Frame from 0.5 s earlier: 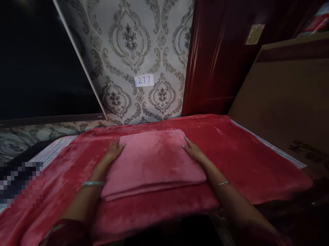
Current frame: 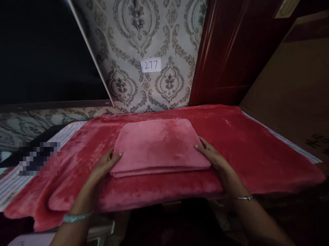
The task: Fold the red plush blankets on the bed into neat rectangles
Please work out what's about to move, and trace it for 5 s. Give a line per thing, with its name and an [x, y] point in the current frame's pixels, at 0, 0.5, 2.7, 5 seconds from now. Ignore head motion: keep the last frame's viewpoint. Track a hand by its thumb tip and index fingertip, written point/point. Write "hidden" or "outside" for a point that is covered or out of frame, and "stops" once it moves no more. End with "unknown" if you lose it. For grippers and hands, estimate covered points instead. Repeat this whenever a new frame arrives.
folded pink plush blanket: [158, 145] [155, 149] [162, 150] hidden
left hand: [123, 152]/[120, 148] [111, 148]/[109, 141] [133, 138]/[131, 133] outside
right hand: [194, 145]/[193, 136] [196, 145]/[199, 130] [189, 136]/[185, 142] unknown

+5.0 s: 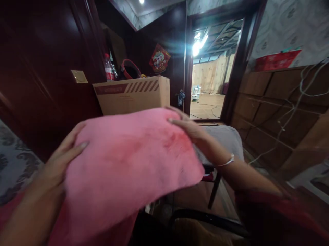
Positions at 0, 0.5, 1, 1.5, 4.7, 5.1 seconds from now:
folded pink plush blanket: [131, 161] [206, 140] [209, 140] [210, 145] stops
large red plush blanket: [15, 215] [15, 215] [15, 215] [15, 215] outside outside
left hand: [104, 132]/[95, 119] [176, 124]/[173, 115] [179, 123]/[177, 116] [192, 131]/[192, 119] unknown
right hand: [167, 120]/[164, 106] [229, 122]/[227, 113] [230, 122]/[227, 116] [210, 122]/[206, 112] [88, 235]/[81, 225] [99, 240]/[91, 234]

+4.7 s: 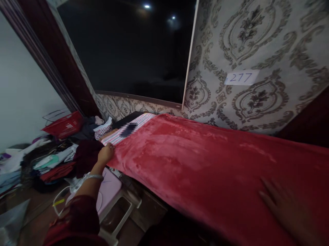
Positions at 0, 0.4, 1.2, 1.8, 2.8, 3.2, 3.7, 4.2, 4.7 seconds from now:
large red plush blanket: [221, 174] [222, 176] [212, 167] [212, 167] [212, 167] [205, 166] stops
left hand: [113, 147]/[113, 148] [125, 141]/[126, 139] [204, 145]/[203, 137] [200, 140]/[201, 136] [182, 135]/[184, 136] [171, 132]/[173, 133] [172, 128]/[172, 130] [172, 126]/[173, 128] [174, 129]/[172, 132]
right hand: [261, 191]/[259, 177] [265, 208]/[260, 193] [260, 189]/[262, 175] [268, 189]/[268, 175] [227, 157]/[222, 156] [210, 147]/[208, 146] [215, 144]/[211, 145] [213, 142]/[213, 145] [208, 146]/[211, 152]

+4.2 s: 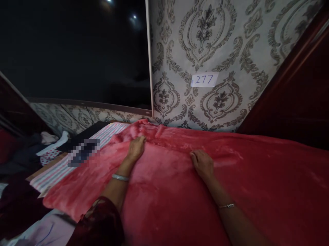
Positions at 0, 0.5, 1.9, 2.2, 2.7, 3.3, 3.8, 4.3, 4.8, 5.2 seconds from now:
large red plush blanket: [185, 184] [185, 184] [190, 190] [188, 189] [187, 185] [186, 188] [185, 189] [191, 191] [197, 183] [201, 185]
left hand: [144, 140]/[146, 141] [146, 143]/[145, 146] [107, 130]/[105, 132] [107, 131]/[105, 131] [134, 148]/[137, 144] [126, 145]/[129, 144] [122, 140]/[123, 142] [178, 155]/[178, 156] [175, 144]/[173, 146] [175, 140]/[173, 141]
right hand: [190, 154]/[189, 155] [185, 159]/[189, 164] [183, 161]/[184, 156] [185, 156]/[183, 155] [188, 153]/[185, 156] [186, 160]/[185, 163] [187, 158]/[186, 161] [187, 156]/[185, 156] [268, 170]/[261, 164] [249, 167]/[245, 159]

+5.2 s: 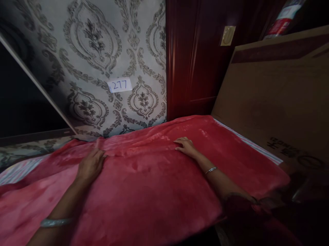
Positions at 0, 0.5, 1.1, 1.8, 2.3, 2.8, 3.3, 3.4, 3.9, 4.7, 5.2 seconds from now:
large red plush blanket: [141, 184] [141, 187] [138, 185] [145, 170] [144, 166] [158, 171] [151, 180] [151, 182] [148, 192] [139, 206] [121, 200]
left hand: [105, 155]/[106, 157] [101, 156]/[101, 160] [107, 160]/[109, 161] [173, 161]/[172, 164] [172, 160]/[171, 161] [157, 142]/[155, 143] [148, 142]/[145, 143] [147, 143]/[144, 144] [157, 146]/[149, 150] [146, 172]/[145, 169] [62, 141]/[67, 144]
right hand: [175, 148]/[173, 143] [182, 138]/[180, 140] [179, 146]/[178, 149] [215, 131]/[211, 126] [228, 125]/[232, 128] unknown

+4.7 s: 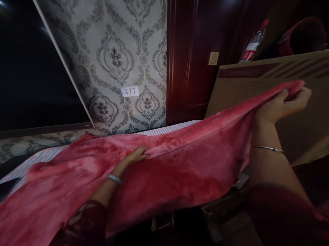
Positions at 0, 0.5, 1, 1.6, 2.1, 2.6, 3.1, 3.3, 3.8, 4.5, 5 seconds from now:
large red plush blanket: [144, 174] [135, 159] [143, 141] [149, 155] [151, 153] [146, 150] [146, 149] [145, 147] [150, 140] [149, 143] [147, 144]
left hand: [148, 155]/[148, 154] [99, 124]/[100, 127] [105, 107]/[100, 110] [127, 127]/[125, 129] [132, 129]/[132, 129] [170, 152]/[172, 151] [171, 170]/[177, 166] [168, 168]/[177, 166] [154, 141]/[154, 145] [154, 154]/[157, 156] [157, 160]/[161, 159]
right hand: [286, 92]/[284, 91] [296, 74]/[292, 76] [239, 89]/[239, 91] [200, 122]/[202, 125] [200, 128]/[201, 129] [211, 143]/[213, 141] [220, 147]/[218, 147] [218, 152]/[222, 154] [216, 129]/[216, 130] [217, 146]/[218, 145] [214, 148]/[218, 150]

